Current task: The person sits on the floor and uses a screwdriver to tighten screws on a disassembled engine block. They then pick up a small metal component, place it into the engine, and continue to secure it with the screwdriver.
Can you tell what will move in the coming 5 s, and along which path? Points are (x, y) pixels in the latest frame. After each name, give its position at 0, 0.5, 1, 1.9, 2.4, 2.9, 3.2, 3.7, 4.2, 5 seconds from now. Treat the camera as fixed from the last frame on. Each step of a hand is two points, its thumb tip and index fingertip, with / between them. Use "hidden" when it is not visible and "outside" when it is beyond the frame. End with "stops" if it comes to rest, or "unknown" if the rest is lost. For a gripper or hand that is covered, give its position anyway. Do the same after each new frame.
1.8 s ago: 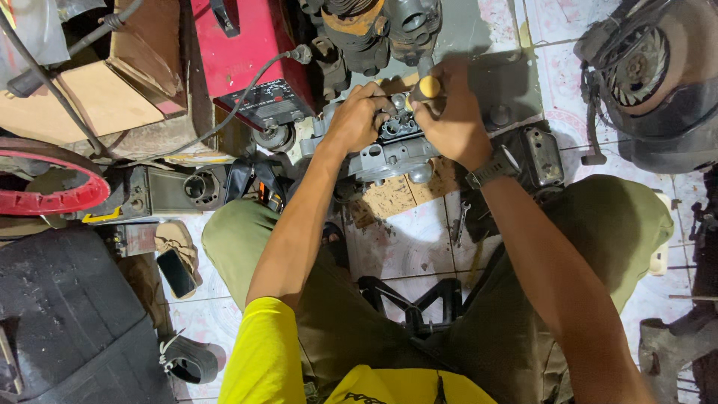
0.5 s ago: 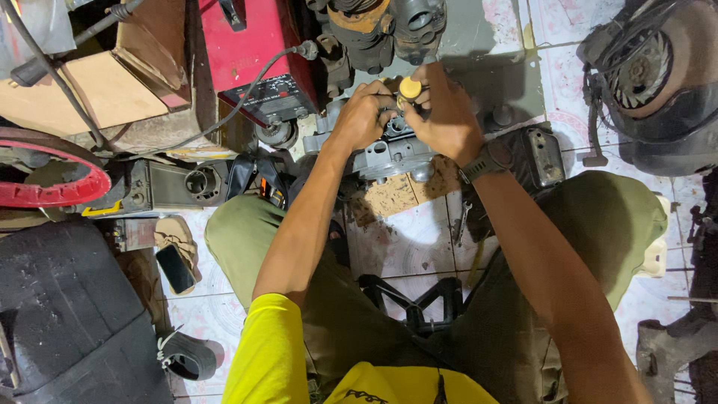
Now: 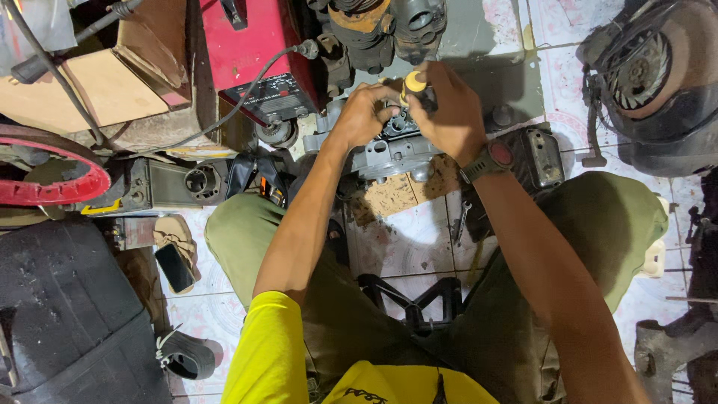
yellow and black screwdriver: (416, 88) (416, 90) (416, 91) (414, 93) (498, 124) (530, 185) (516, 203) (501, 204) (503, 191) (501, 189)
small dark metal tool: (392, 104) (390, 104) (389, 103) (392, 106) (444, 123) (465, 161) (452, 168) (450, 164) stops
left hand: (402, 114)/(405, 103) (406, 113)/(408, 104) (406, 114)/(405, 107) (407, 111)/(407, 108) (457, 130)/(464, 119) (474, 175)/(481, 159) (461, 179)/(464, 160) (459, 173)/(458, 158) stops
right hand: (412, 100)/(421, 81) (421, 103)/(418, 86) (419, 108)/(414, 88) (410, 109)/(416, 85) (490, 128)/(484, 101) (527, 195)/(529, 200) (505, 211)/(509, 208) (478, 226)/(490, 210) (484, 210)/(496, 196) (491, 218)/(494, 214)

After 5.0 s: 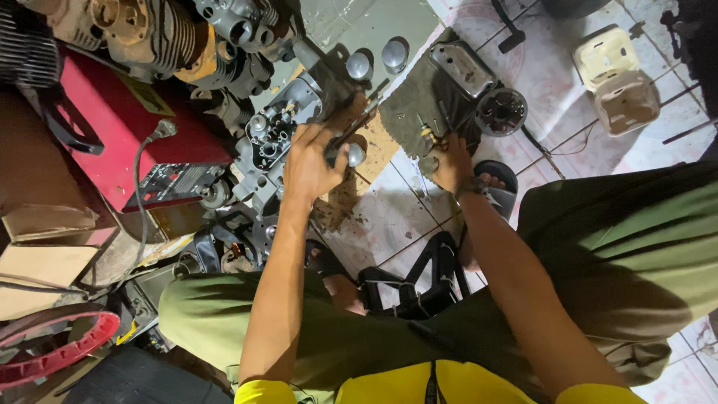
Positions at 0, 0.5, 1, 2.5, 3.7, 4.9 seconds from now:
left hand: (345, 154)/(339, 142) (343, 154)/(339, 144) (343, 154)/(341, 146) (339, 147)/(340, 141) (338, 142)/(340, 137) (400, 158)/(404, 142)
right hand: (432, 162)/(432, 158) (423, 160)/(428, 159) (417, 161)/(420, 154) (399, 99)/(409, 107) (406, 114)/(398, 95) (414, 104)/(414, 92)

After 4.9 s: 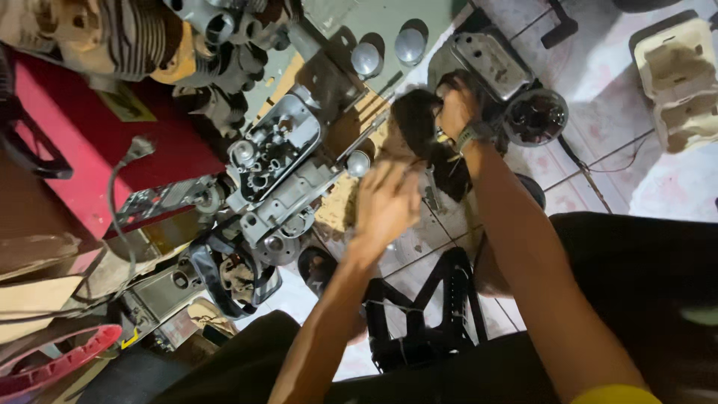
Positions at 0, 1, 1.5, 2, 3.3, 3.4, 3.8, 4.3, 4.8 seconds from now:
small dark metal tool: hidden hidden (397, 175) (380, 225) (362, 249) (363, 247) (373, 232) (404, 180) hidden
left hand: (415, 188)/(420, 169) (408, 157)/(407, 122) (410, 174)/(404, 160) (394, 227)/(392, 222) (378, 243)/(370, 232) (379, 241)/(373, 231) (391, 228)/(388, 222) (415, 174)/(410, 179) (416, 149)/(415, 143)
right hand: (432, 108)/(434, 94) (433, 115)/(436, 103) (406, 174)/(399, 166) (397, 221)/(390, 212) (383, 246)/(377, 238) (383, 248)/(376, 239) (397, 233)/(387, 223) (499, 153)/(531, 116) (516, 148)/(535, 107)

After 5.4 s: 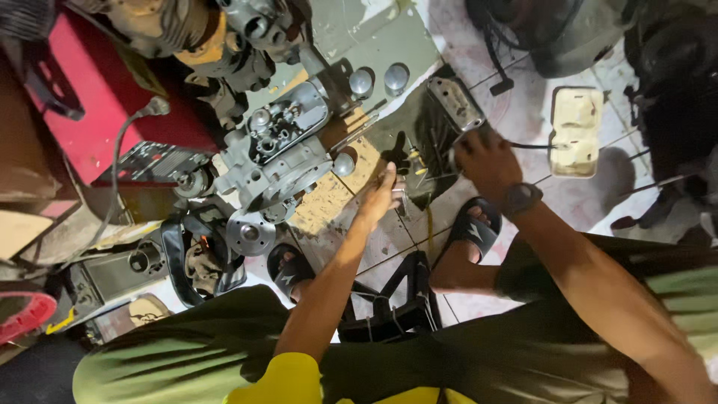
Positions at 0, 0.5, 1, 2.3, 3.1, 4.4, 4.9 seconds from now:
round stator plate with coils and wires: (473, 151) (361, 222) (328, 237) (309, 256) (292, 263) (316, 240) (317, 232)
left hand: (391, 168)/(404, 184) (326, 208)/(377, 228) (300, 240)/(327, 236) (301, 249)/(311, 249) (275, 259)/(293, 259) (293, 232)/(313, 232) (296, 219)/(314, 218)
right hand: (469, 171)/(454, 147) (363, 262)/(341, 260) (345, 184)/(338, 176) (314, 200)/(312, 193) (296, 193)/(292, 201) (279, 189)/(279, 176) (280, 189)/(283, 179)

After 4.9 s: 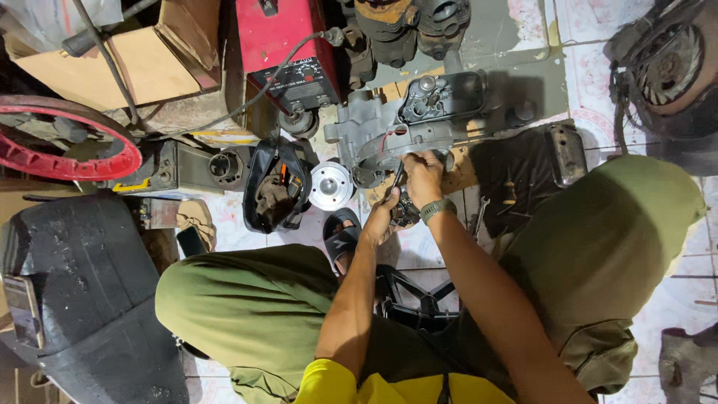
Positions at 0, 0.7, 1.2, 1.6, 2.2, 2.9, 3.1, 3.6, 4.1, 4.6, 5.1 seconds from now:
round stator plate with coils and wires: (404, 209) (409, 197) (418, 188) (434, 183) (439, 182) (434, 172) (430, 169) (421, 167) (417, 168) stops
left hand: (403, 185)/(408, 195) (407, 177)/(414, 186) (399, 164)/(413, 170) (423, 167)/(427, 162) (428, 169)/(428, 168) (415, 157)/(416, 156) (407, 159)/(408, 160) (421, 166)/(421, 174) (417, 163)/(415, 168) (417, 163)/(417, 166) (407, 159)/(407, 160)
right hand: (402, 153)/(408, 145) (403, 177)/(414, 157) (406, 212)/(422, 168) (423, 202)/(449, 160) (427, 204)/(455, 158) (419, 195)/(459, 153) (413, 192)/(452, 152) (412, 178)/(451, 149) (424, 177)/(439, 160) (411, 158)/(419, 166) (400, 160)/(415, 168)

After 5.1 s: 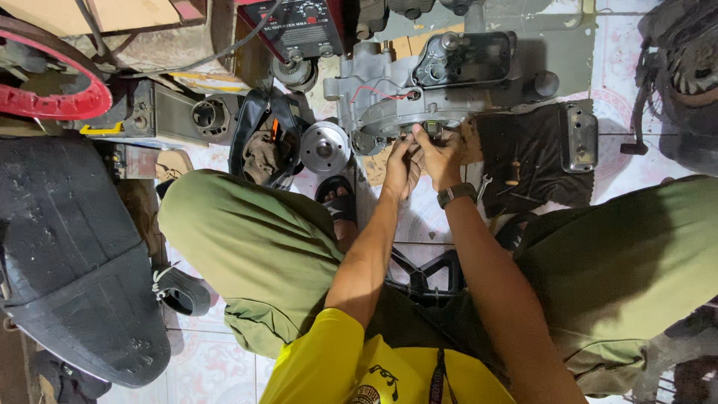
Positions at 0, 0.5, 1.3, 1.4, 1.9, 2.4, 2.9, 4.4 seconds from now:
left hand: (415, 125)/(413, 127) (407, 124)/(405, 128) (406, 124)/(411, 129) (405, 124)/(412, 129) (403, 121)/(414, 126) (406, 130)/(435, 138) (424, 123)/(418, 134) (428, 126)/(426, 133)
right hand: (407, 127)/(422, 136) (410, 127)/(434, 133) (412, 123)/(419, 137) (411, 122)/(422, 134) (409, 119)/(426, 129) (441, 118)/(491, 88) (448, 113)/(472, 100) (445, 117)/(471, 104)

